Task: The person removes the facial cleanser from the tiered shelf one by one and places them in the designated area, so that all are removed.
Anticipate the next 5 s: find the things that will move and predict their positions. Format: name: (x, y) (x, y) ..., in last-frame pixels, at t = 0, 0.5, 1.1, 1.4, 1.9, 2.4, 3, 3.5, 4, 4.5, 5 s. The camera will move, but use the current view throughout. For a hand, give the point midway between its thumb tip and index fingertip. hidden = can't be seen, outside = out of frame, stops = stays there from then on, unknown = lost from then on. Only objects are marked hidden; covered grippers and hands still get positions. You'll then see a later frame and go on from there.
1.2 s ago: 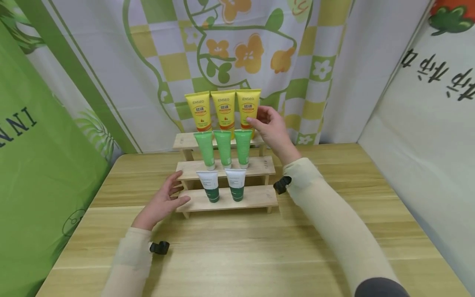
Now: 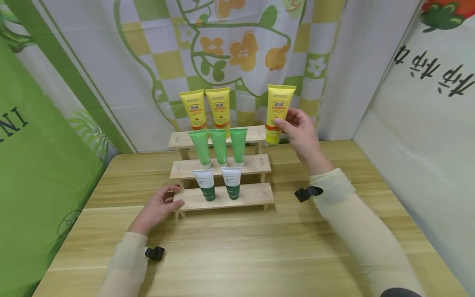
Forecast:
yellow facial cleanser tube: (278, 112) (301, 121) (329, 137) (333, 146) (338, 157) (340, 164) (339, 168) stops
right hand: (279, 117) (303, 124) (332, 139) (339, 145) (344, 155) (345, 160) (344, 164) (350, 161) (328, 142) (295, 128) (258, 117)

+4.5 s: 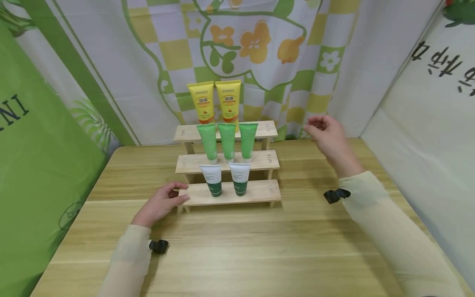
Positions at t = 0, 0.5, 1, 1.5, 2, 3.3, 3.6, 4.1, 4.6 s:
yellow facial cleanser tube: (229, 103) (229, 103) (229, 103) (229, 103) (229, 103) (248, 101) (260, 105) (282, 109) (312, 120)
right hand: (306, 124) (268, 112) (250, 104) (242, 102) (239, 102) (258, 99) (269, 100) (291, 105) (322, 116)

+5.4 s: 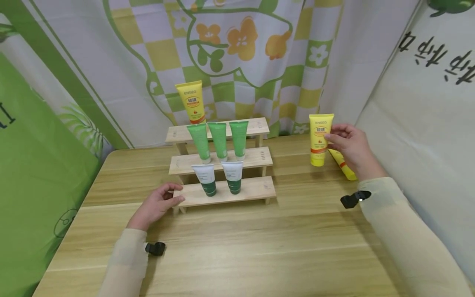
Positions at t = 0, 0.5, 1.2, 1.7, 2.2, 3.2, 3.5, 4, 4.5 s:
yellow facial cleanser tube: (320, 139) (323, 151) (322, 159) (327, 163) (330, 164) (329, 170) (329, 170) (329, 170) hidden
right hand: (328, 132) (331, 142) (328, 150) (330, 153) (334, 154) (327, 149) (318, 147) (302, 141) (281, 129)

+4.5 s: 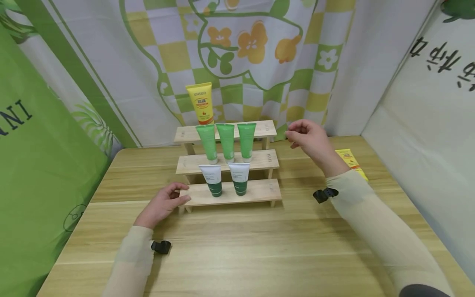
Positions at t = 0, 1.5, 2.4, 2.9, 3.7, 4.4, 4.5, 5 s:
yellow facial cleanser tube: (202, 105) (202, 105) (202, 105) (202, 105) (205, 104) (221, 104) (224, 104) (238, 105)
right hand: (288, 132) (240, 101) (217, 97) (212, 98) (213, 98) (229, 95) (232, 95) (248, 93)

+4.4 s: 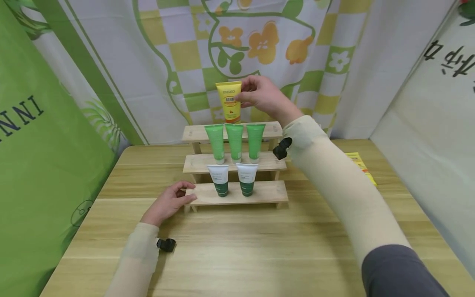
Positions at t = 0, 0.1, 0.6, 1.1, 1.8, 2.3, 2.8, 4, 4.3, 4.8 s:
yellow facial cleanser tube: (230, 104) (233, 104) (247, 105) (275, 111) (314, 128) (324, 142) (334, 155) (335, 169) stops
right hand: (239, 95) (241, 95) (259, 94) (285, 98) (325, 115) (334, 130) (342, 142) (338, 153) (341, 153) (343, 155)

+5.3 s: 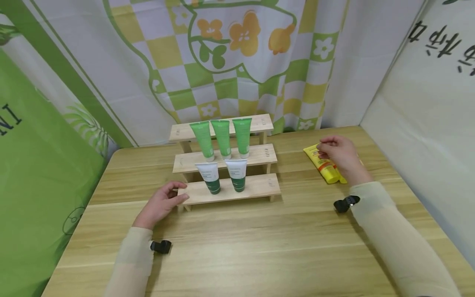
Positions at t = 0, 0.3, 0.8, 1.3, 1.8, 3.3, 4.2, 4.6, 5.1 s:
light green cleanser tube: (243, 137) (243, 137) (243, 137) (243, 137) (243, 137) (243, 136) (265, 142) (281, 146) (312, 153)
right hand: (320, 143) (309, 141) (285, 143) (265, 140) (255, 135) (250, 134) (273, 139) (289, 143) (320, 152)

